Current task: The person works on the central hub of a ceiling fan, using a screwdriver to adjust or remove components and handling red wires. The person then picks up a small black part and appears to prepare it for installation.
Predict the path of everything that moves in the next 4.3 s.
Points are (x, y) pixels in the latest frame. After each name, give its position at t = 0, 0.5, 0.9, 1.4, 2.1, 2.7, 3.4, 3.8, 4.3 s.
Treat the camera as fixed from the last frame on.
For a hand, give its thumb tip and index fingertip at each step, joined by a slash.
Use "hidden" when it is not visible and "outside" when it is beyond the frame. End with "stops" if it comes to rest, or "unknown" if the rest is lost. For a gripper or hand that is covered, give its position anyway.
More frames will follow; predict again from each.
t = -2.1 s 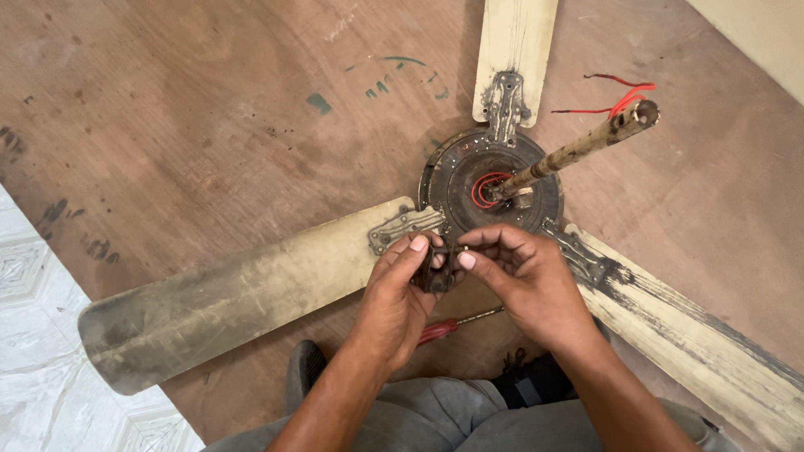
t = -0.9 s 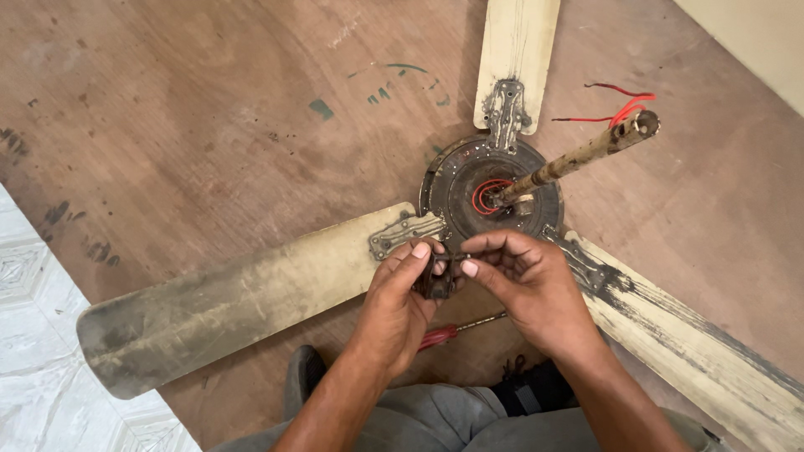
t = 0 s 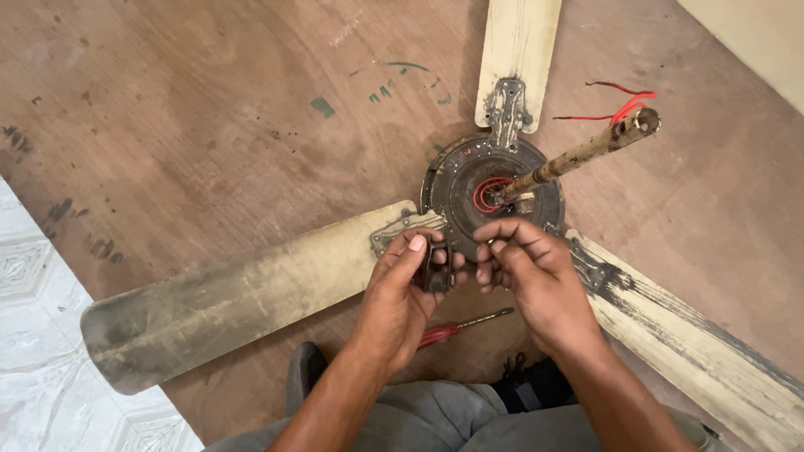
black rubber and metal shackle bracket: (436, 270) (441, 263) (430, 263) (430, 260) (465, 266) (474, 238) (668, 162) (680, 148) (642, 147)
rusty fan downrod with red wires: (577, 157) (577, 157) (577, 157) (577, 157) (577, 157) (577, 157) (577, 157) (548, 158) (546, 157)
left hand: (419, 238)/(437, 240) (430, 244)/(443, 221) (414, 237)/(420, 220) (416, 234)/(424, 227) (428, 276)/(454, 216) (462, 262)/(455, 250) (533, 197)/(521, 122) (541, 163)/(525, 137) (551, 166)/(533, 139)
right hand: (495, 244)/(478, 236) (469, 256)/(457, 241) (479, 257)/(454, 247) (434, 271)/(433, 262) (481, 249)/(469, 262) (506, 227)/(492, 253) (649, 175)/(634, 165) (672, 160)/(649, 156) (637, 158)/(619, 151)

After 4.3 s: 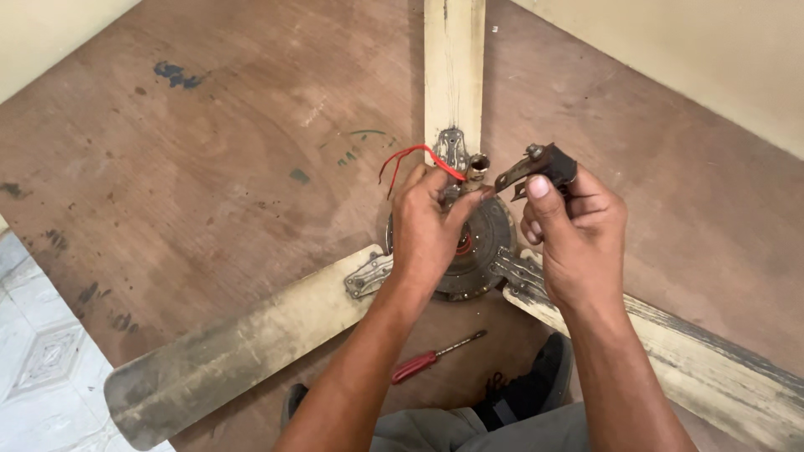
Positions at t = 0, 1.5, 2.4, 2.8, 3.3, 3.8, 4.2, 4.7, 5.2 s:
black rubber and metal shackle bracket: (543, 168) (511, 138) (518, 147) (519, 146) (523, 148) stops
metal bolt: hidden (415, 161) (471, 170) (479, 172) hidden hidden hidden hidden hidden
rusty fan downrod with red wires: (471, 188) (484, 201) (484, 201) (484, 201) (484, 201) hidden hidden hidden (500, 184)
left hand: (488, 195)/(469, 175) (427, 167)/(424, 145) (469, 171)/(464, 153) (476, 173)/(470, 154) (484, 173)/(481, 168) (493, 178)/(489, 166) (484, 178)/(486, 160) (486, 177)/(486, 180) (500, 196)/(491, 160)
right hand: (537, 178)/(529, 175) (510, 153)/(499, 147) (519, 160)/(509, 158) (520, 159)/(511, 154) (529, 158)/(510, 160) (537, 160)/(516, 162) (530, 167)/(511, 167) (530, 173)/(513, 166) (524, 171)/(510, 160)

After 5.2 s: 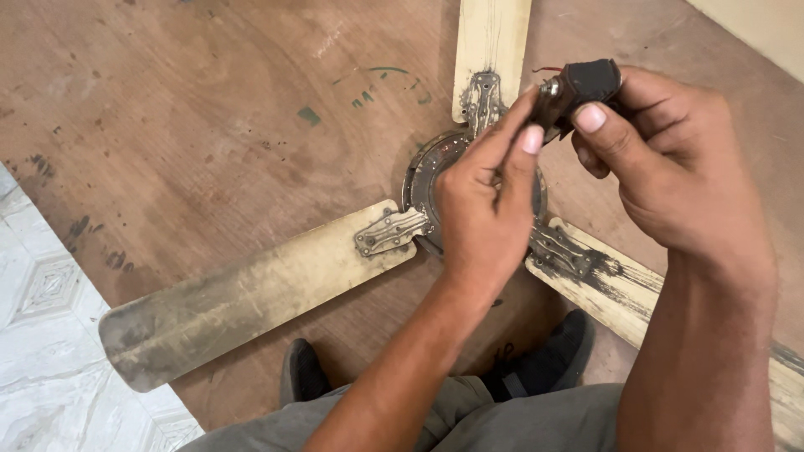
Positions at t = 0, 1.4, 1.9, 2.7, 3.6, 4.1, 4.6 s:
black rubber and metal shackle bracket: (578, 90) (549, 112) (528, 89) (520, 98) stops
rusty fan downrod with red wires: (543, 129) (544, 152) (536, 140) (524, 124) (520, 129) (517, 125) (517, 123)
left hand: (538, 147)/(532, 102) (551, 144)/(537, 54) (520, 109)/(515, 72) (517, 115)/(513, 81) (517, 123)/(515, 100) (514, 117)/(495, 86) (514, 120)/(490, 88)
right hand: (578, 113)/(559, 100) (563, 140)/(551, 126) (567, 139)/(560, 103) (558, 133)/(552, 112) (568, 127)/(546, 126) (559, 172)/(571, 118) (561, 152)/(572, 116)

